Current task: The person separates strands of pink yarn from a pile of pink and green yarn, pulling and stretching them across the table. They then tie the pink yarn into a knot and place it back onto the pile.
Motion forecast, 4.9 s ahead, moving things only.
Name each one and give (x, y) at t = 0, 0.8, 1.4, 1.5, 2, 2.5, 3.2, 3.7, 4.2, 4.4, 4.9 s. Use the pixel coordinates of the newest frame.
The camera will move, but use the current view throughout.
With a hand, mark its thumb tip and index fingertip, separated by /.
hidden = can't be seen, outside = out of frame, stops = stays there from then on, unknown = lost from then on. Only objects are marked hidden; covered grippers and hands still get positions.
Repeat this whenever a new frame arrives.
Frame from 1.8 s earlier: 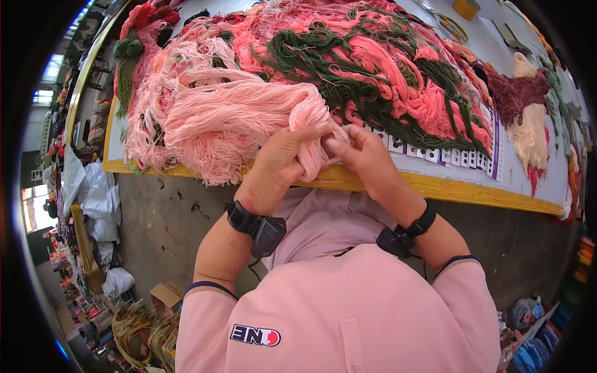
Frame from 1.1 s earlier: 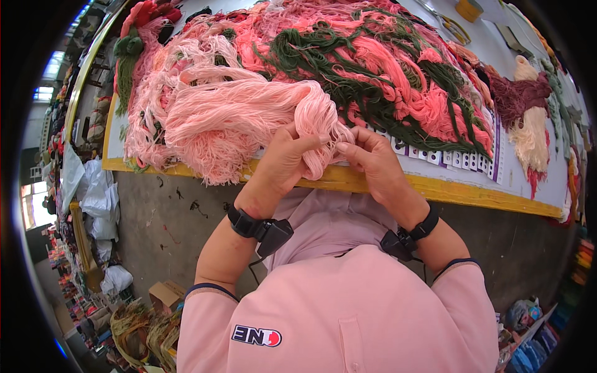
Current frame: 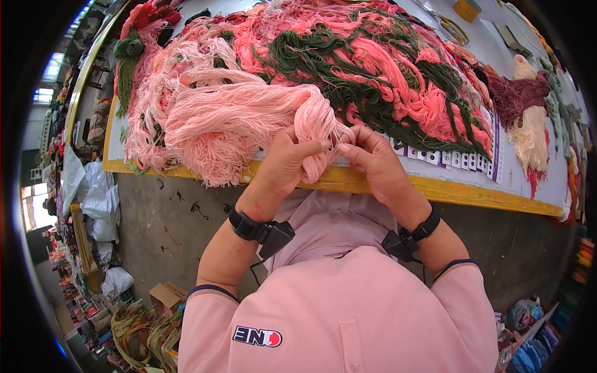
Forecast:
light pink yarn skein: (247, 116) (245, 117) (245, 117) (245, 118) (245, 116) (244, 117) (244, 117) (244, 118) (207, 139) (197, 159) (258, 109)
left hand: (328, 143)/(330, 127) (325, 136)/(328, 122) (322, 127)/(327, 118) (321, 125)/(326, 117) (323, 139)/(326, 117) (326, 144)/(328, 124) (326, 139)/(330, 124) (192, 108)/(216, 81) (106, 141)/(101, 136) (136, 101)/(129, 94) (374, 139)/(370, 135)
right hand: (341, 148)/(342, 146) (339, 144)/(338, 143) (347, 138)/(345, 142) (338, 145)/(335, 144) (334, 149)/(330, 144) (344, 140)/(344, 142) (340, 138)/(340, 141) (382, 154)/(383, 157) (553, 170)/(553, 175) (550, 157)/(548, 151) (398, 133)/(400, 140)

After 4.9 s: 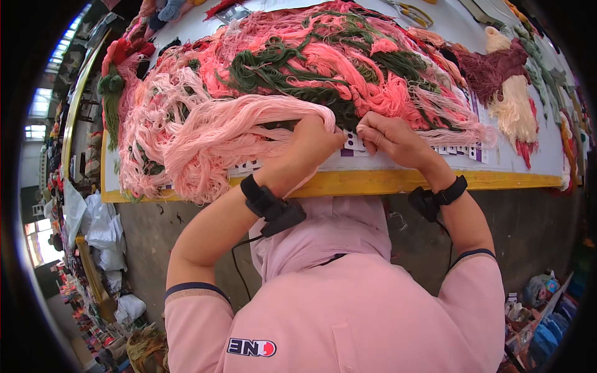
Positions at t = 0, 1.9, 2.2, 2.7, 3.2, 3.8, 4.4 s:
light pink yarn skein: (229, 129) (242, 143) (181, 146) (224, 141) (213, 138) (183, 106) (192, 100)
left hand: (344, 139)/(340, 136) (335, 159)/(347, 142) (129, 110)/(133, 105) (320, 127)/(327, 127) (293, 110)/(301, 111) (229, 60)/(233, 63) (216, 107)/(211, 99)
right hand: (365, 130)/(369, 136) (356, 136)/(362, 134) (357, 139)/(364, 133) (351, 148)/(353, 138) (356, 145)/(356, 131) (397, 214)/(391, 218) (399, 218)/(398, 221)

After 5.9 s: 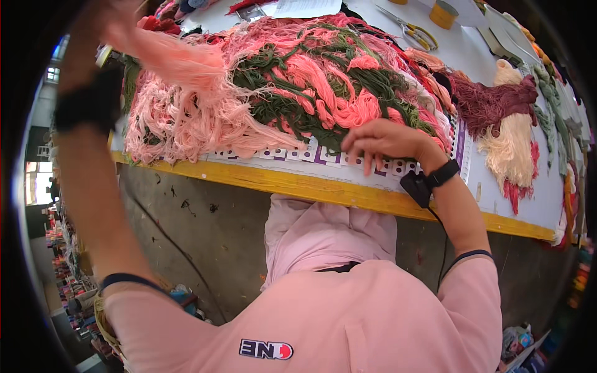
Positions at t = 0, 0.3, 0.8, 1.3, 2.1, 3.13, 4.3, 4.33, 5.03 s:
light pink yarn skein: hidden (231, 98) (244, 88) (238, 97) (238, 90) (234, 79) (243, 98) stops
right hand: (363, 156)/(351, 155) (373, 128)/(351, 116) (340, 135)/(324, 106) (345, 152)/(317, 140) (344, 148)/(324, 129) (334, 124)/(331, 120) (326, 137)/(324, 145) (327, 137)/(324, 145) (305, 150)/(307, 152)

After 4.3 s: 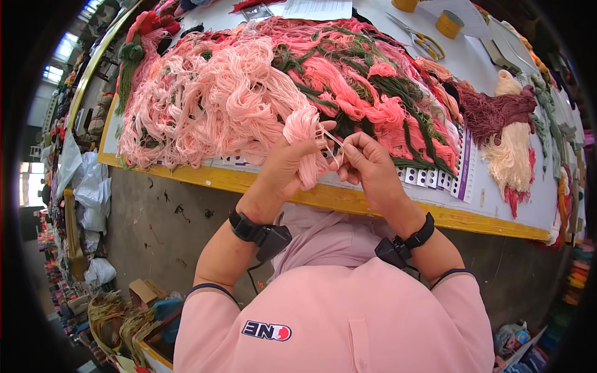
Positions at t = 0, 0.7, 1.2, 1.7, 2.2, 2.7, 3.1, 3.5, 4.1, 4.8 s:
left hand: (321, 141)/(329, 123) (313, 127)/(333, 124) (327, 149)/(328, 119) (326, 152)/(326, 119) (327, 151)/(328, 116) (325, 157)/(327, 122) (323, 146)/(325, 126) (323, 151)/(323, 129) (320, 142)/(323, 125) (322, 151)/(323, 129)
right hand: (348, 144)/(344, 151) (325, 157)/(326, 158) (339, 153)/(339, 157) (346, 146)/(344, 151) (348, 144)/(344, 150) (338, 148)/(337, 152) (333, 155)/(333, 158) (341, 154)/(339, 156) (330, 160)/(329, 161) (337, 160)/(335, 160)

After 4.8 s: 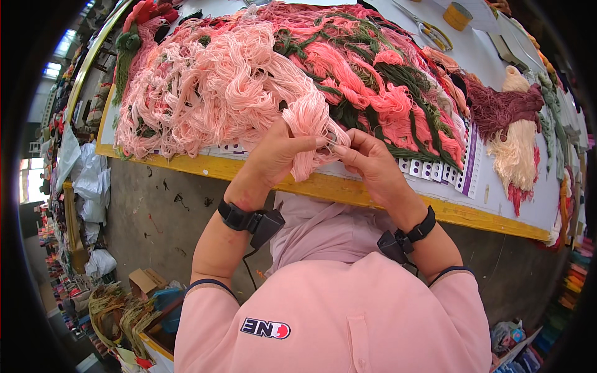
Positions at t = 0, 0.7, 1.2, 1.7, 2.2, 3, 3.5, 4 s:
light pink yarn skein: (261, 85) (261, 86) (263, 85) (263, 85) (261, 82) (201, 158) (244, 130) (209, 148)
left hand: (323, 140)/(325, 116) (321, 132)/(324, 113) (320, 124)/(323, 111) (319, 127)/(320, 109) (296, 137)/(307, 112) (81, 118)/(76, 120) (338, 149)/(338, 142) (165, 54)/(161, 55)
right hand: (339, 149)/(338, 150) (335, 142)/(333, 143) (324, 146)/(323, 144) (329, 147)/(326, 144) (348, 142)/(344, 142) (550, 202)/(549, 203) (397, 131)/(395, 138) (468, 125)/(461, 131)

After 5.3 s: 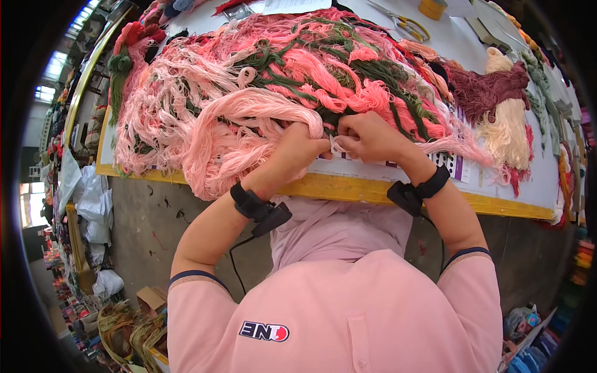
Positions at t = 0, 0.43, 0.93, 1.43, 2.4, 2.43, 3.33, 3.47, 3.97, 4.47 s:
light pink yarn skein: (233, 126) (230, 128) (235, 120) (237, 153) (222, 122) (225, 123) (235, 131) (234, 129) (170, 136) (125, 4)
left hand: (330, 143)/(330, 141) (316, 141)/(313, 142) (326, 144)/(335, 141) (334, 167)/(342, 151) (300, 130)/(306, 119) (306, 132)/(311, 124) (322, 152)/(326, 148) (319, 149)/(320, 146) (110, 75)/(121, 63) unknown
right hand: (341, 143)/(346, 140) (337, 149)/(345, 143) (344, 140)/(349, 130) (347, 149)/(350, 151) (334, 144)/(335, 134) (332, 146)/(333, 134) (339, 150)/(341, 142) (337, 146)/(339, 134) (337, 157)/(332, 130) (361, 118)/(349, 91)

